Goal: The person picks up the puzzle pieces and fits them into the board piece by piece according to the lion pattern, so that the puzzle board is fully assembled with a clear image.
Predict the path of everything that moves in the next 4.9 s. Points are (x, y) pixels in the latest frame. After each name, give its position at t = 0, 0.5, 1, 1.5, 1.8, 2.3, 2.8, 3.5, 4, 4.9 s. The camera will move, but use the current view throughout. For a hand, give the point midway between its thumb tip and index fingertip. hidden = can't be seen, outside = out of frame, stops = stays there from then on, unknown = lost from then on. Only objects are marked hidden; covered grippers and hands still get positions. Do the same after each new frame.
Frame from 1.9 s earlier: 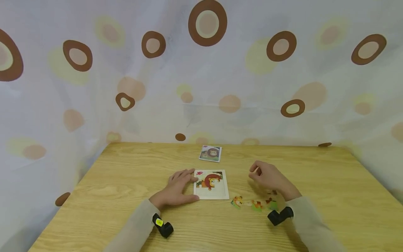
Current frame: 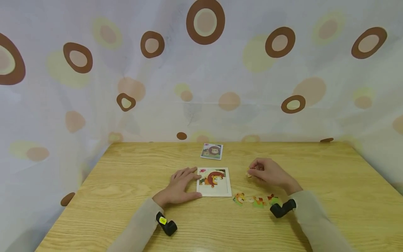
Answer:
lion face puzzle piece: (250, 174) (236, 172) (223, 176) (220, 179) stops
orange lion cub puzzle piece: (239, 198) (239, 198) (239, 198) (239, 198) (239, 198) (239, 198) (239, 198) (239, 199) (236, 194) (224, 182)
right hand: (251, 170) (238, 167) (226, 174) (223, 175) (224, 175) (226, 175) (234, 182) (242, 197) (238, 190) (224, 178)

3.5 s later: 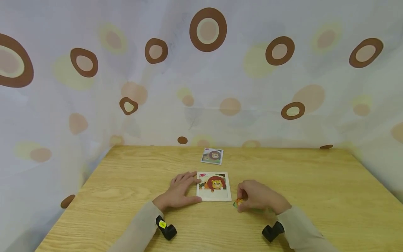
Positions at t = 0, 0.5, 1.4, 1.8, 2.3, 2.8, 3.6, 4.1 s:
orange lion cub puzzle piece: (239, 203) (236, 198) (224, 186) (213, 188) (206, 191) stops
right hand: (242, 202) (238, 195) (224, 182) (215, 184) (207, 186) (206, 187) (211, 188) (236, 187)

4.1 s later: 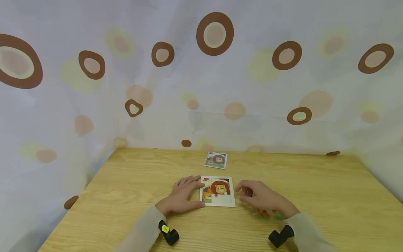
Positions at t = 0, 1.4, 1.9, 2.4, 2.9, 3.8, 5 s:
orange and green puzzle piece: (263, 213) (262, 212) (261, 212) (257, 210) (246, 196) (216, 195) (215, 196)
right hand: (240, 192) (260, 212) (261, 213) (257, 208) (247, 193) (220, 191) (217, 192)

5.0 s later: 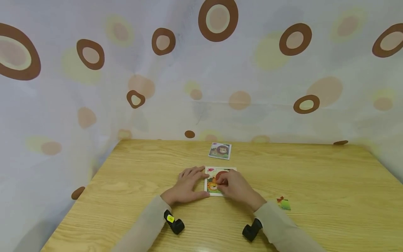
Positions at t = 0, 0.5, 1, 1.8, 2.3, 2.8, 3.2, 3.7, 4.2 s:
green corner puzzle piece: (284, 203) (284, 203) (284, 203) (284, 203) (284, 200) (273, 195) (256, 188) (240, 187) (232, 188)
right hand: (221, 184) (221, 186) (225, 186) (266, 184) (281, 198) (272, 192) (256, 186) (242, 181) (235, 181)

